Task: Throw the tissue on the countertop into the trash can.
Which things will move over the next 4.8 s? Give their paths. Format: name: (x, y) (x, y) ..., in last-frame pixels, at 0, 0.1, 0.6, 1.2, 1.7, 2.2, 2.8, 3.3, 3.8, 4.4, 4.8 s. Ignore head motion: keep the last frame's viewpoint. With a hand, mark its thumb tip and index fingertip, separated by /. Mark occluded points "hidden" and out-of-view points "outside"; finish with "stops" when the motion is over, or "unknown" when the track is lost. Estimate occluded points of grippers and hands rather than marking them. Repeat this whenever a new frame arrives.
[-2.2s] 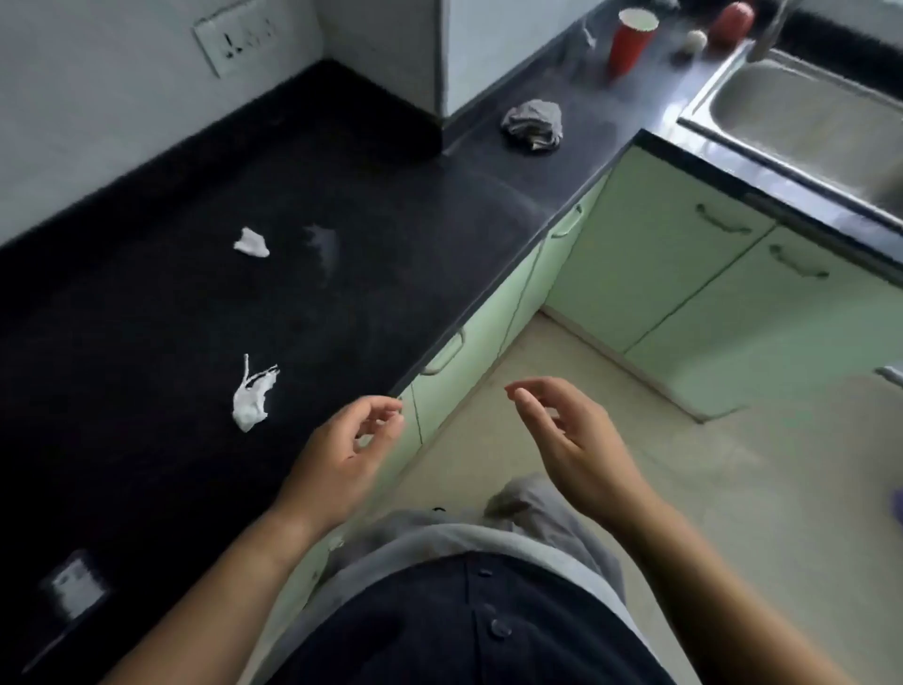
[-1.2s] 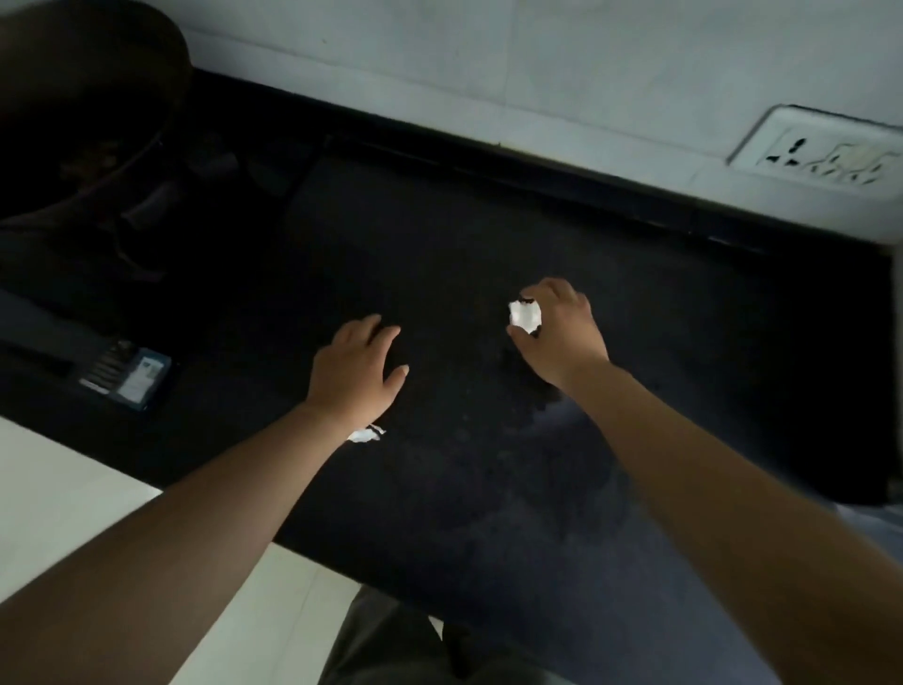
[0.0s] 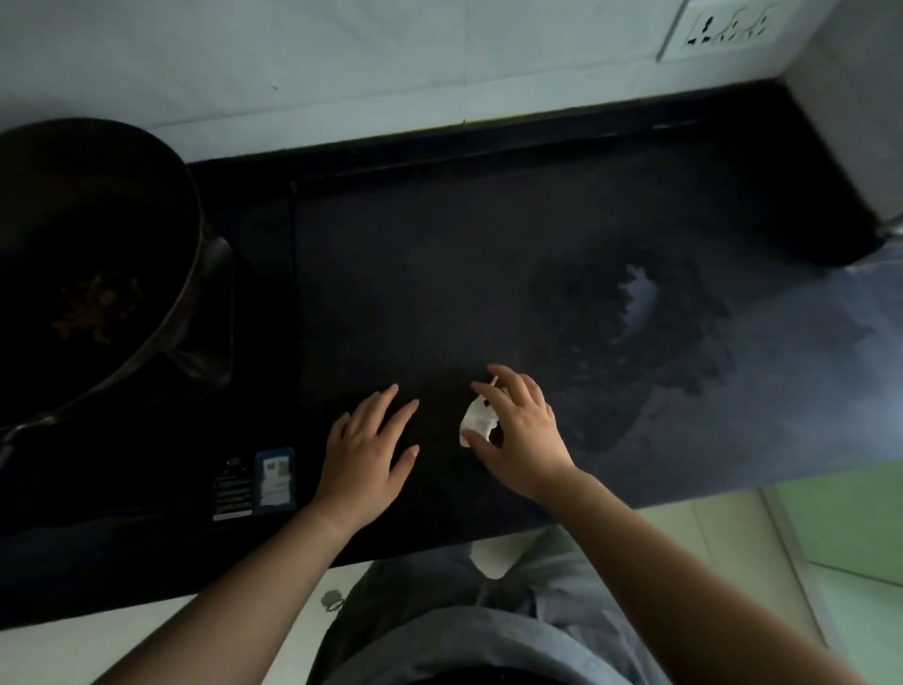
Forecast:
larger torn white tissue: (480, 419) (478, 422) (483, 417) hidden hidden outside hidden hidden hidden outside outside
left hand: (415, 446)/(410, 404) (414, 447)/(410, 405) (412, 449)/(411, 407) (547, 475)/(534, 441) outside outside unknown
right hand: (465, 429)/(474, 379) (453, 435)/(468, 375) (470, 422)/(464, 407) (683, 467)/(675, 455) outside outside unknown

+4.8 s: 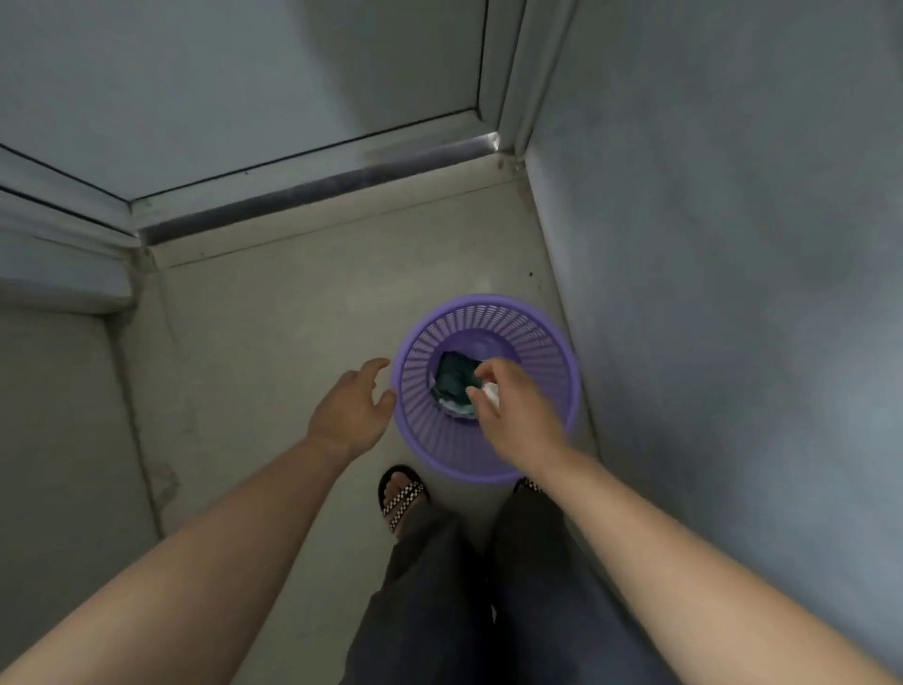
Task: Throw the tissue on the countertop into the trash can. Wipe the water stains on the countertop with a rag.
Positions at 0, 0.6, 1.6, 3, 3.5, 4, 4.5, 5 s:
left hand: (391, 386)/(384, 356) (404, 371)/(391, 338) unknown

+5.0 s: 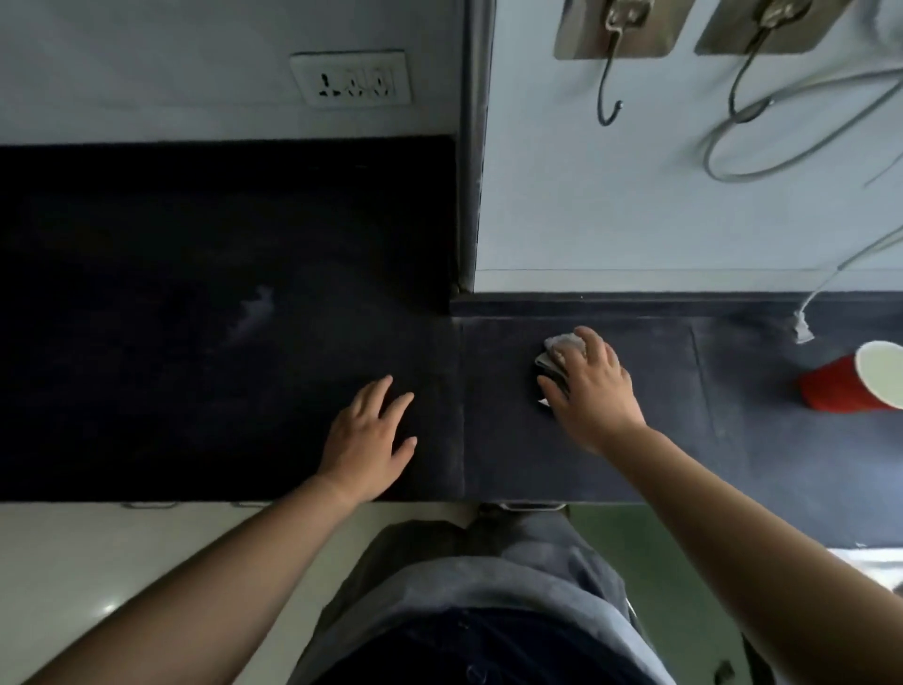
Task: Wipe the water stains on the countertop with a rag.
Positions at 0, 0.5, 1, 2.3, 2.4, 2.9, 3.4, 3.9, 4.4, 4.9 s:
gray rag: (563, 363) (551, 377) (476, 381) (335, 295) (324, 272) (303, 261) (304, 269) (265, 360) (213, 353) (267, 276)
left hand: (416, 435)/(408, 389) (422, 440)/(407, 394) (405, 424)/(394, 393) (136, 296)/(138, 272) (134, 292)/(140, 272) (134, 290)/(142, 272) (134, 292)/(143, 273) (138, 302)/(144, 275) (108, 317)/(137, 292) (112, 318)/(138, 292)
right hand: (542, 375)/(556, 341) (538, 428)/(545, 375) (467, 400)/(461, 358) (290, 284)/(310, 269) (280, 263)/(299, 251) (259, 253)/(277, 238) (254, 257)/(277, 246) (201, 347)/(231, 331) (146, 352)/(172, 331) (207, 269)/(233, 255)

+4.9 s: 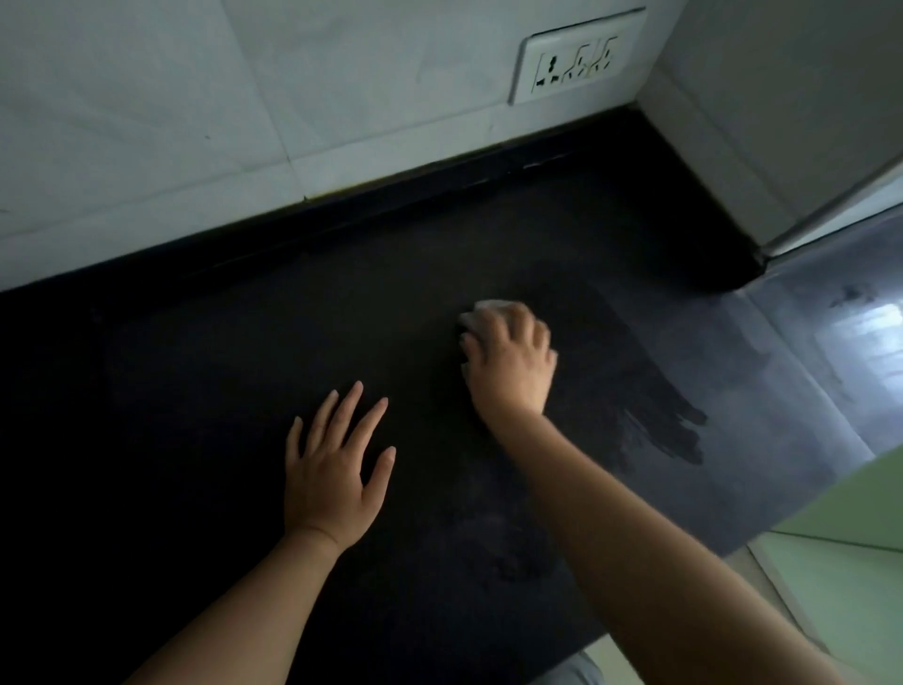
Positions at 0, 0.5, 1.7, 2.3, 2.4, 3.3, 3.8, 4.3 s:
gray rag: (488, 323) (514, 311) (517, 504) (567, 506) (607, 473) (438, 445) (456, 557) outside
left hand: (390, 445)/(382, 402) (390, 445)/(384, 401) (397, 552)/(392, 498) (397, 553)/(394, 496) (396, 552)/(393, 495) (310, 613)/(310, 547) (323, 614)/(313, 549) (557, 665)/(538, 593)
right hand: (470, 338)/(483, 310) (501, 315)/(516, 293) (502, 538)/(505, 493) (552, 529)/(560, 490) (590, 483)/(608, 452) (416, 462)/(431, 424) (439, 585)/(447, 529) (697, 681)/(690, 615)

